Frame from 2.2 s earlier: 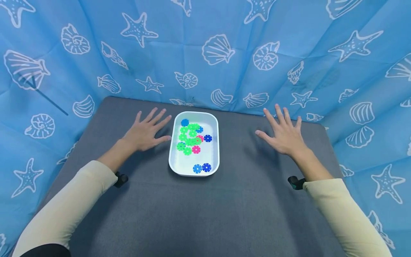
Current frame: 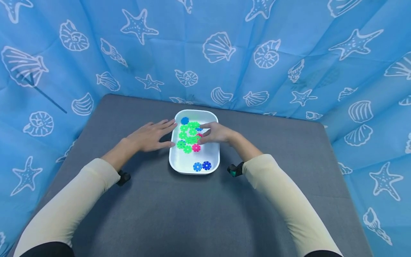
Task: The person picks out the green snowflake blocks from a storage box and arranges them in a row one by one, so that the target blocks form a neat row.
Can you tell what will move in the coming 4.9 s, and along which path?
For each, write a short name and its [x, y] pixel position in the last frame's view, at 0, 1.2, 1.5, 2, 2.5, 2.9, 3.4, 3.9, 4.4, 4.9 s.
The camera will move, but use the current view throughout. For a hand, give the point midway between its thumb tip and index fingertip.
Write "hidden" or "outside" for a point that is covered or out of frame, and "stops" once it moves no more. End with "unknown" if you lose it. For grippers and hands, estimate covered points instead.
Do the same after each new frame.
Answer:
green snowflake block: [195, 140] hidden hidden hidden hidden hidden hidden hidden [186, 141] [202, 132]
right hand: [202, 134] [199, 134] [196, 134] [190, 139] [187, 141] [187, 142] [186, 145] [187, 142] [192, 137] [208, 130]

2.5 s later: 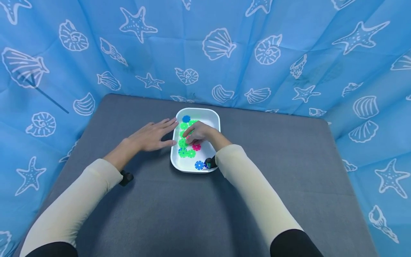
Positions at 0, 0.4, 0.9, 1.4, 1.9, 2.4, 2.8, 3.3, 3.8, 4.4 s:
green snowflake block: hidden hidden hidden hidden [187, 140] [203, 131] [227, 127] [243, 131] [237, 136] [238, 136]
right hand: [188, 140] [188, 141] [188, 143] [188, 141] [193, 135] [209, 129] [233, 124] [251, 130] [245, 135] [247, 135]

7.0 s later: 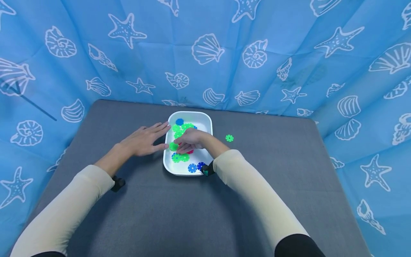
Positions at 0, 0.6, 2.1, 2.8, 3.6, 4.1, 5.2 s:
green snowflake block: [173, 146] [170, 146] [182, 145] [206, 134] [236, 137] stops
right hand: [179, 144] [174, 143] [187, 142] [213, 133] [243, 138] [245, 139] [233, 127]

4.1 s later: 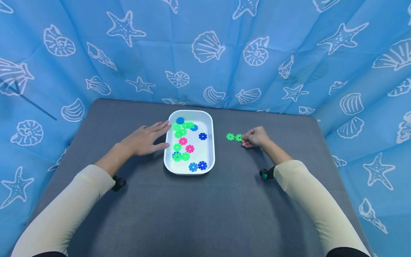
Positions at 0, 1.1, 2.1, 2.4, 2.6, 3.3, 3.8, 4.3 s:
right hand: [246, 138] [234, 126] [192, 141] [186, 143] [183, 143] [179, 143] [176, 143] [174, 143]

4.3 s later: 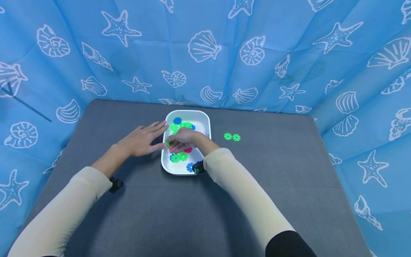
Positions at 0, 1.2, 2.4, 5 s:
green snowflake block: [169, 144] [171, 142] [211, 130] [244, 139]
right hand: [171, 143] [177, 141] [219, 131] [237, 127]

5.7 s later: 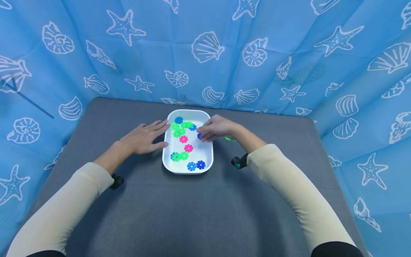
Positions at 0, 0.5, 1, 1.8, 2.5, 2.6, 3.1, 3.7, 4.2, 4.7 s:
green snowflake block: [184, 156] [184, 156] [181, 155] [176, 156] [173, 158] [172, 158] [170, 165] [173, 168] [172, 163] [188, 150]
light blue snowflake block: [174, 156] [174, 156] [174, 156] [170, 153] [177, 146] stops
right hand: [202, 133] [191, 147] [185, 150] [180, 151] [177, 155] [177, 155] [172, 160] [175, 166] [179, 160] [193, 149]

